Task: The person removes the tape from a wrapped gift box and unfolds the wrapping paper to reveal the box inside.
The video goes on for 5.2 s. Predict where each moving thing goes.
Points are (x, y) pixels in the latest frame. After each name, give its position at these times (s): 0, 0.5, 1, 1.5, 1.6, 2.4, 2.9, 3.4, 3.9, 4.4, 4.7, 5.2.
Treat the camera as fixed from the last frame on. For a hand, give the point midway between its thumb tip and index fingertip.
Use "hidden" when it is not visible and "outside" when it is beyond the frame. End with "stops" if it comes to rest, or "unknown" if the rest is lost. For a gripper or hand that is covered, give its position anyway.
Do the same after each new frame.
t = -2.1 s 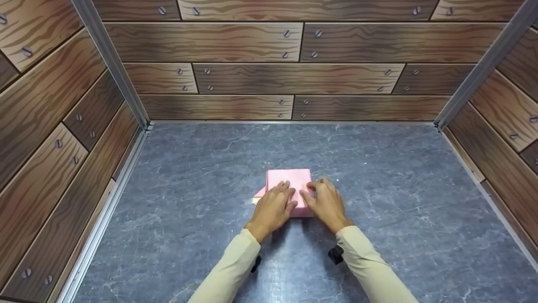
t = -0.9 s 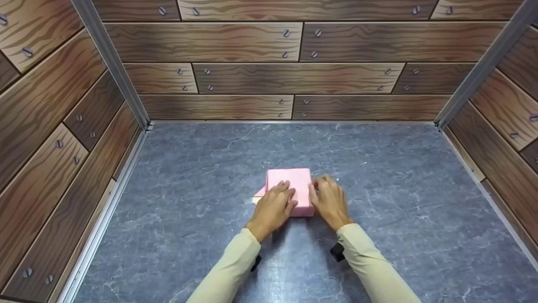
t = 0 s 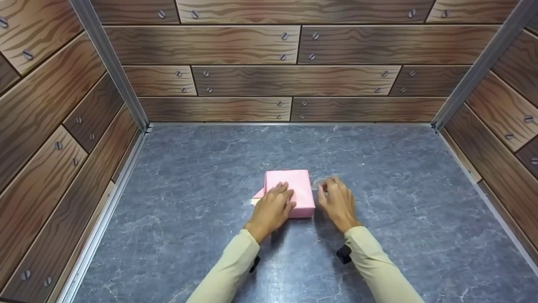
small piece of clear tape: (316, 186) (319, 186) (325, 186) (332, 184) (334, 183) hidden hidden hidden hidden hidden hidden hidden
left hand: (301, 199) (300, 199) (299, 199) (294, 199) (290, 197) (276, 209) (276, 209) (277, 203) stops
right hand: (327, 191) (330, 191) (335, 190) (340, 191) (340, 190) (324, 203) (317, 206) stops

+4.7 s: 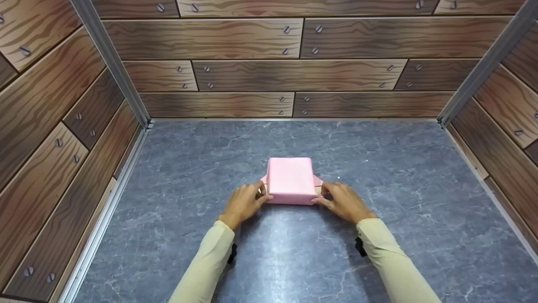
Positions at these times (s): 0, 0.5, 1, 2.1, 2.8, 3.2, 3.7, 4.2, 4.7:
pink and cream wrapping paper: (292, 181) (291, 181) (291, 181) (294, 179) (294, 177) (293, 178) (295, 180) (294, 188) (296, 206)
left hand: (276, 199) (276, 199) (277, 199) (278, 195) (278, 196) (278, 196) (276, 201) (274, 204) (270, 215)
right hand: (324, 201) (322, 202) (323, 202) (321, 198) (324, 197) (325, 196) (329, 200) (332, 206) (336, 211)

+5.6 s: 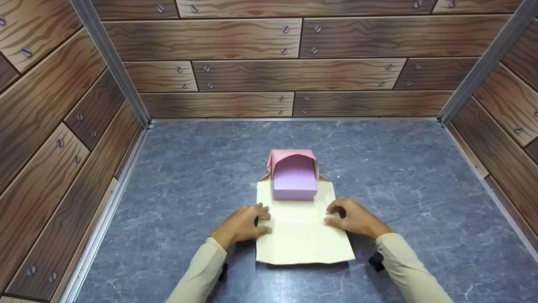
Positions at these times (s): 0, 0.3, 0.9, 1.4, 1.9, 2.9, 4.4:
left hand: (279, 225) (279, 231) (278, 232) (283, 193) (288, 177) (278, 167) (276, 171)
right hand: (332, 218) (333, 224) (332, 226) (329, 197) (324, 183) (322, 177) (325, 170)

